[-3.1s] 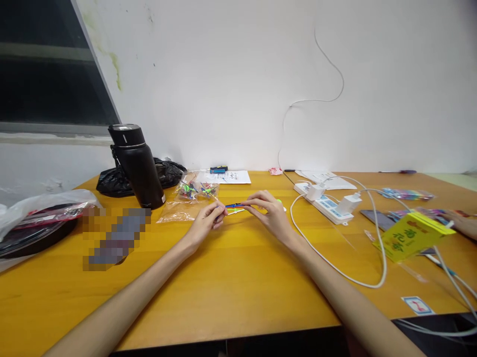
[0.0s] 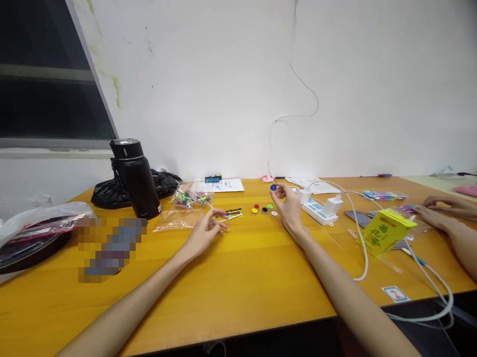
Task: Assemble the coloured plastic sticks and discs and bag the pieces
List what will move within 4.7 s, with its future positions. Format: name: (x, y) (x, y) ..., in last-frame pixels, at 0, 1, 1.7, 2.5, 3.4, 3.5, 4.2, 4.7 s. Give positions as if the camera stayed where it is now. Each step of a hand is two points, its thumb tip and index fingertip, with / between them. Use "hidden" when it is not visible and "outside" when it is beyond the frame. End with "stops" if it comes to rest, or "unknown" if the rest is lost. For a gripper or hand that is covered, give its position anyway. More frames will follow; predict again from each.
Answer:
blue plastic disc: (274, 187) (263, 216) stops
left hand: (223, 224)/(225, 216) (220, 224)/(225, 218) (219, 224)/(225, 218) (219, 231)/(226, 234) stops
right hand: (273, 191)/(273, 186) (264, 218)/(264, 216) (263, 218)/(264, 214) (239, 232)/(248, 237) (238, 229)/(248, 235) (239, 229)/(249, 234) (240, 225)/(249, 231) (269, 209)/(261, 208)

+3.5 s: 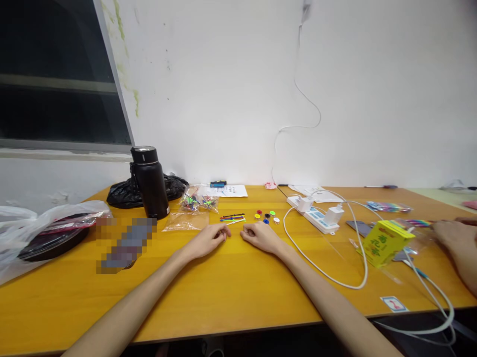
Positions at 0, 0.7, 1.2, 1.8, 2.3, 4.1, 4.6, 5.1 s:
black plastic disc: (267, 215) (267, 215) (267, 215) (266, 215) (264, 208) (233, 244) stops
left hand: (225, 235)/(231, 237) (225, 235)/(231, 237) (225, 235)/(230, 238) (225, 235)/(231, 238) (229, 232)/(232, 230) (236, 239)/(239, 236) stops
right hand: (242, 233)/(252, 239) (244, 229)/(252, 235) (271, 215)/(264, 215) (269, 218)/(264, 217) (264, 212)/(263, 209) unknown

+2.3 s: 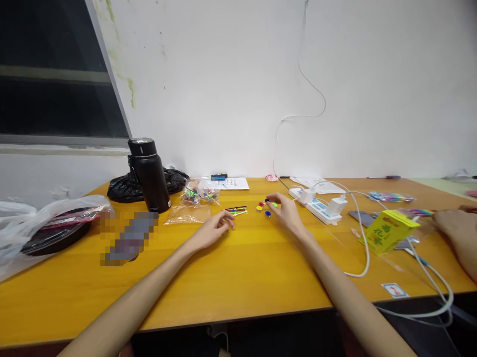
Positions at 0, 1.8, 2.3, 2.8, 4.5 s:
black plastic disc: (267, 200) (236, 237) (236, 237) (234, 237) (234, 231)
left hand: (231, 225)/(235, 223) (239, 232)/(242, 229) (238, 231)/(242, 229) (238, 230)/(241, 228) (239, 225)/(241, 226)

